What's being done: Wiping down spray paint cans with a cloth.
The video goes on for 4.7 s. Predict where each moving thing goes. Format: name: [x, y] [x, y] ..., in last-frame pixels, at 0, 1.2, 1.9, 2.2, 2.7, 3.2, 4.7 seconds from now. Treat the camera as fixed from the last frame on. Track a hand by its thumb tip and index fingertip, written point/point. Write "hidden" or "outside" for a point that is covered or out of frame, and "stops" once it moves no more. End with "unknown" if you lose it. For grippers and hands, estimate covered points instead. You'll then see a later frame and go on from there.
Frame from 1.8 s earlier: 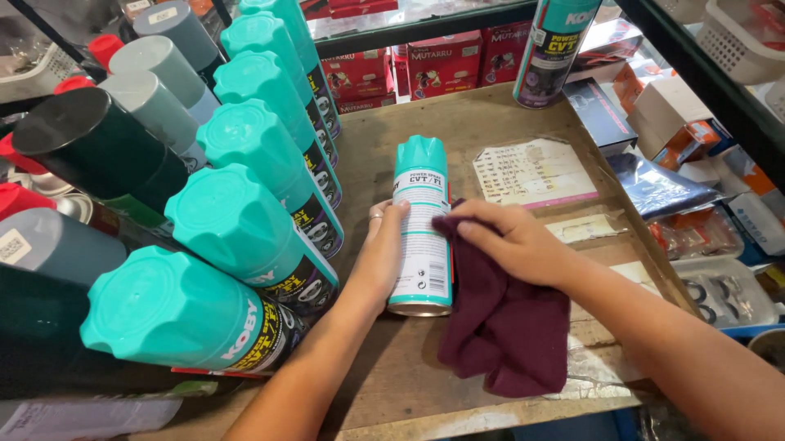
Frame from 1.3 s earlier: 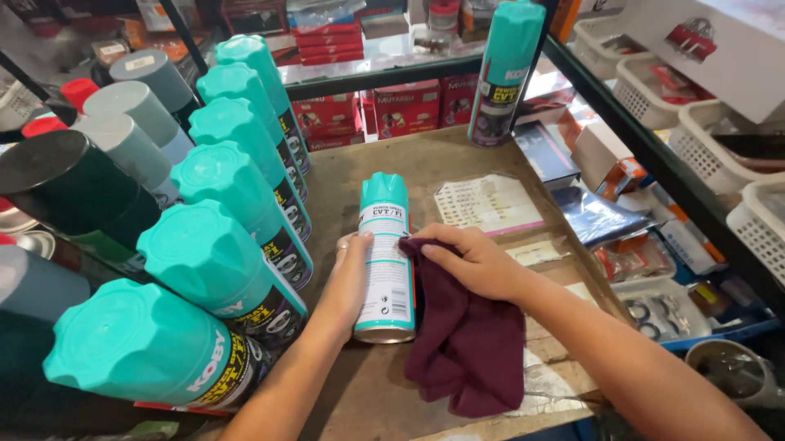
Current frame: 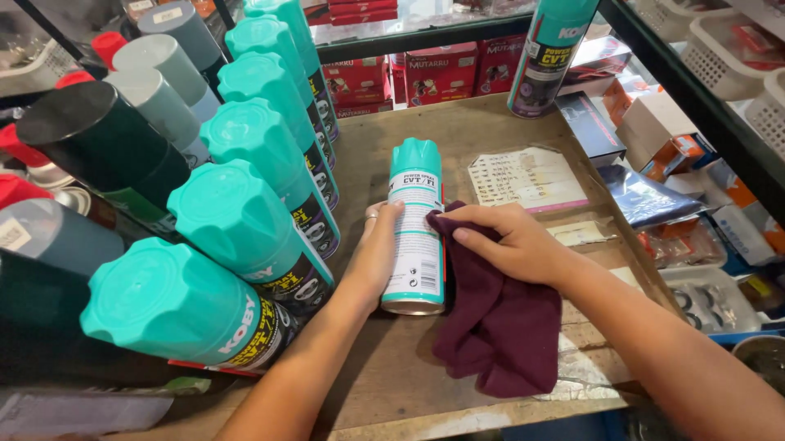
left hand: [410, 193]/[404, 198] [451, 227]/[406, 202] [431, 229]/[398, 203] [432, 229]/[400, 202] [432, 191]/[410, 199] [404, 191]/[404, 195] [407, 194]/[405, 198]
right hand: [460, 231]/[441, 220] [452, 225]/[452, 206] [471, 232]/[440, 218] [470, 234]/[444, 219] [452, 229]/[437, 218] [459, 215]/[443, 218] [455, 226]/[440, 223]

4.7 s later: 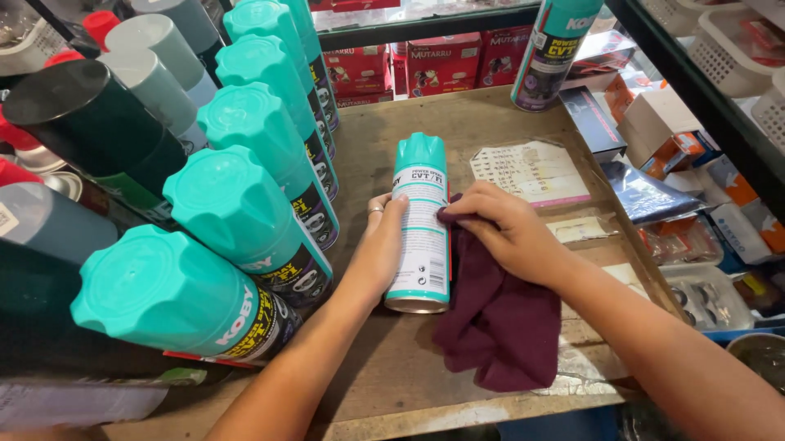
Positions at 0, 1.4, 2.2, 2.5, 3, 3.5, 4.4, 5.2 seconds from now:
teal and white spray can: [420, 223] [415, 214] [409, 218] [405, 216] [414, 218] stops
left hand: [410, 187]/[407, 191] [397, 184]/[396, 187] [392, 186]/[393, 192] [385, 187]/[390, 196] [398, 184]/[398, 189] stops
right hand: [459, 220]/[444, 216] [453, 242]/[426, 245] [444, 315]/[419, 231] [440, 282]/[442, 244] [440, 290]/[436, 240] [438, 293]/[432, 231] [441, 297]/[437, 236] [440, 293]/[426, 225]

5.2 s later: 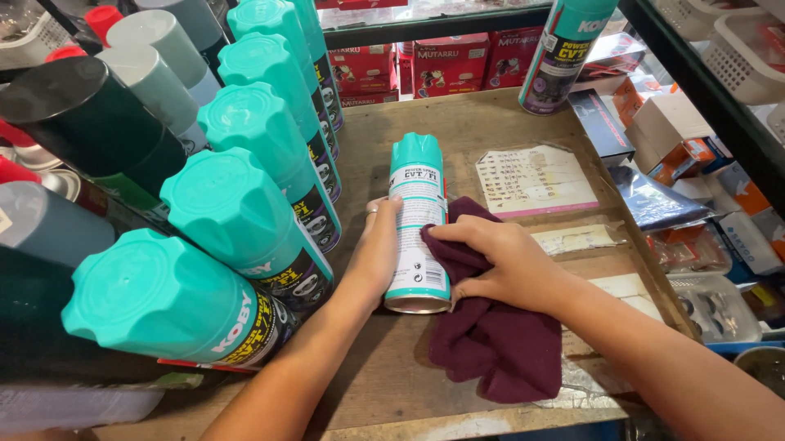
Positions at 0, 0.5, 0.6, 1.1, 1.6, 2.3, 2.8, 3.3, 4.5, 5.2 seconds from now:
right hand: [442, 299]/[429, 229] [447, 300]/[434, 229] [449, 300]/[439, 236] [452, 303]/[443, 221] [451, 297]/[450, 225] [448, 298]/[438, 222] [447, 297]/[441, 221] [447, 301]/[444, 212] [447, 298]/[441, 213] [446, 302]/[443, 205]

